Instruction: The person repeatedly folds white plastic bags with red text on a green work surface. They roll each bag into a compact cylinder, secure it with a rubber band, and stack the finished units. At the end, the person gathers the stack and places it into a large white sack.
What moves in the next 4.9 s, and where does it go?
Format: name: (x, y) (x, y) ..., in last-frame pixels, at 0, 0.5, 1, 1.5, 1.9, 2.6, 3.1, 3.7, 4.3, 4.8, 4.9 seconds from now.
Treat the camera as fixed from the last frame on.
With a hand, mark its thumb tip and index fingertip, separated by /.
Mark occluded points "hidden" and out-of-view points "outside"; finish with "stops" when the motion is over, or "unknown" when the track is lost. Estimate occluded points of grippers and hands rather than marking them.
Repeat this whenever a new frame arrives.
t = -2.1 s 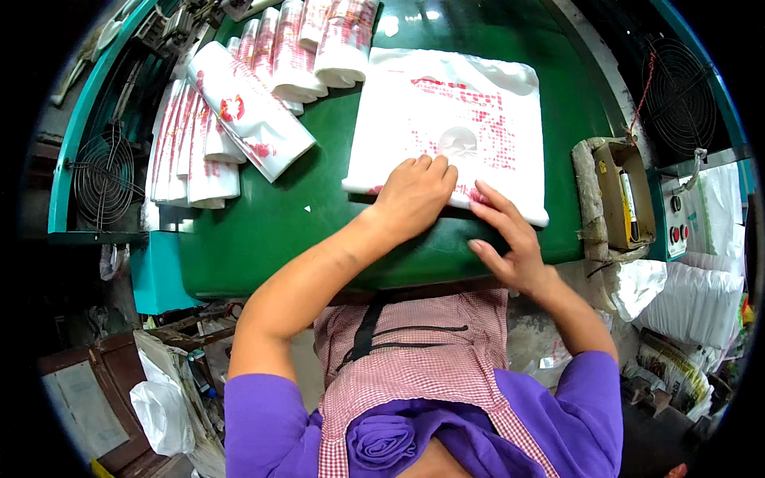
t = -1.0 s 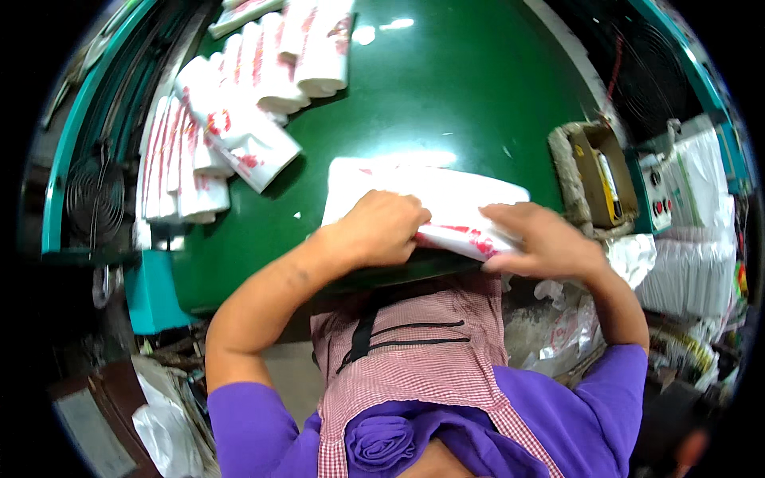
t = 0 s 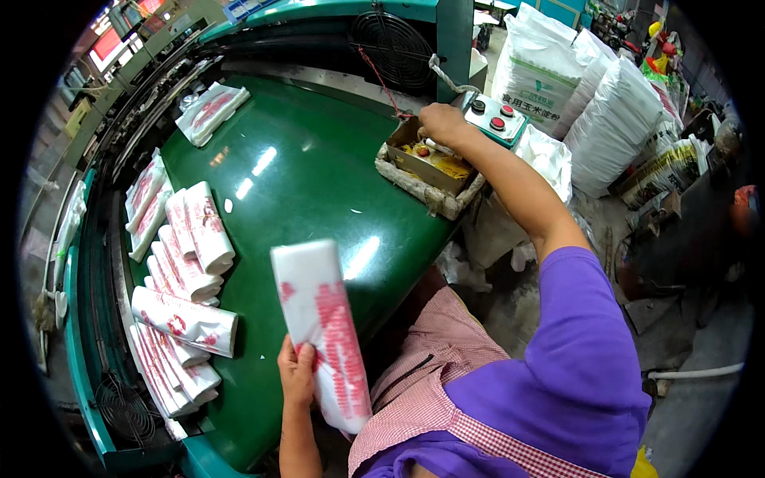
white plastic bag pack with red print: (320, 335) (280, 255) (210, 336) (205, 317) (256, 202) (231, 239) (235, 264) (236, 261) (233, 271) hidden hidden
folded white plastic bag pack with red logo: (185, 320) (185, 320) (185, 320) (167, 300) (218, 180) hidden hidden hidden hidden hidden hidden
stack of rolled red-and-white bags: (182, 281) (182, 281) (182, 281) (182, 281) (182, 281) (193, 307) (193, 320) (197, 316) (200, 318) (214, 287) (217, 293)
left hand: (309, 343)/(305, 327) (259, 290)/(261, 267) (199, 342)/(191, 335) (211, 343)/(199, 342) (192, 244)/(181, 239) (213, 266)/(179, 270) (217, 282)/(187, 280) (196, 311)/(167, 326) (179, 354)/(163, 368) (236, 335)/(234, 342) (237, 359)/(243, 366)
right hand: (415, 131)/(421, 125) (289, 250)/(288, 253) (254, 327)/(244, 330) (211, 334)/(216, 300) (241, 195)/(258, 183) (216, 249)/(217, 204) (217, 270)/(219, 221) (215, 264)/(216, 219) (212, 270)/(217, 223) (189, 258)/(184, 239) (193, 276)/(185, 261)

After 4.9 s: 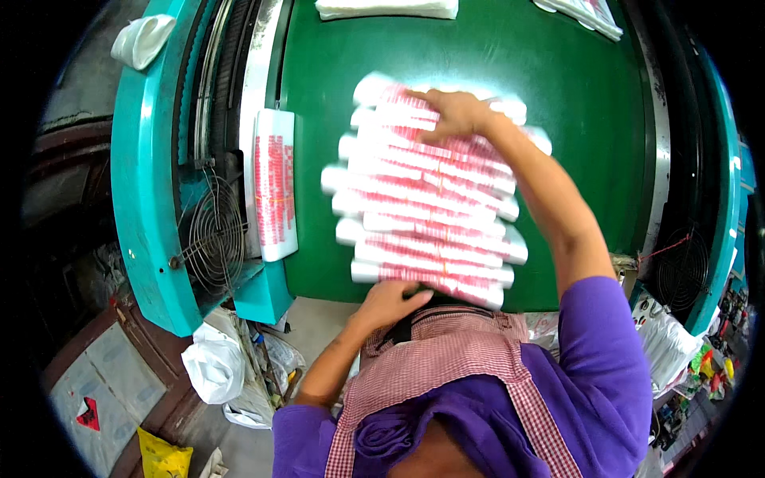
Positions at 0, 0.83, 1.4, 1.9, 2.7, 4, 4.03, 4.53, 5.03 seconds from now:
stack of rolled red-and-white bags: (433, 191) (422, 213) (426, 206) (422, 208) (420, 261) outside outside outside hidden
left hand: (426, 297)/(414, 287) (326, 147)/(337, 127) (321, 255)/(331, 230) (394, 327)/(393, 313) (385, 278)/(342, 240) outside outside outside unknown
right hand: (420, 146)/(406, 93) (521, 134)/(505, 120) (518, 248)/(510, 224) (411, 120)/(416, 76) (469, 256)/(487, 212) outside outside unknown

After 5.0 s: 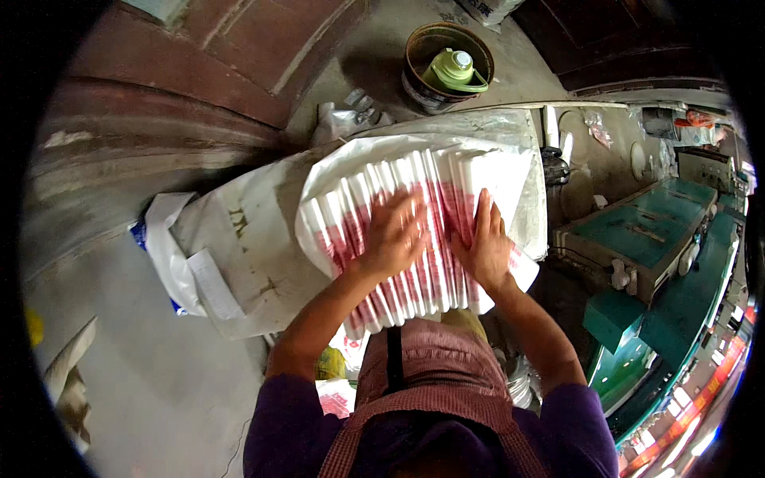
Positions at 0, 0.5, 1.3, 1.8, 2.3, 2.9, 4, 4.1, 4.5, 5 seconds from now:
stack of rolled red-and-white bags: (416, 237) (386, 265) (378, 263) (375, 266) (383, 275) (357, 317) (392, 273) (393, 272) (403, 259) (401, 263)
large white sack: (388, 153) (372, 203) (365, 202) (372, 211) (359, 241) (347, 250) (340, 364) (337, 362) (337, 283) (459, 285)
left hand: (426, 234)/(427, 208) (463, 274)/(449, 269) (453, 270)/(440, 268) (448, 253)/(437, 255) (466, 262)/(464, 258) (327, 269)/(317, 262) (424, 362)/(364, 329) (424, 359)/(364, 320) (314, 344)/(280, 326) (439, 317)/(467, 319)
right hand: (453, 238)/(488, 192) (426, 197)/(433, 197) (418, 191)/(424, 183) (450, 228)/(454, 220) (311, 306)/(303, 296) (340, 265)/(338, 260) (388, 314)/(369, 306) (387, 308)/(368, 300) (354, 289)/(339, 278) (462, 311)/(472, 284)

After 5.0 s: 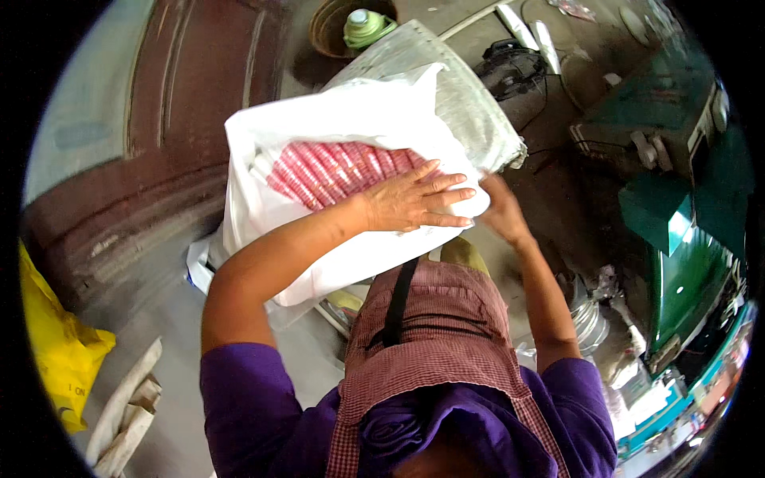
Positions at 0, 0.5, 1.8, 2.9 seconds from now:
stack of rolled red-and-white bags: (347, 173) (310, 182) (335, 180) (473, 267)
large white sack: (347, 185) (456, 149) (426, 146) (491, 239)
left hand: (429, 223)/(465, 219) (422, 184)/(428, 171) (353, 132)/(362, 109) (543, 242)/(567, 221)
right hand: (470, 208)/(476, 170) (441, 239)/(431, 198) (417, 120)/(416, 98) (550, 312)/(557, 305)

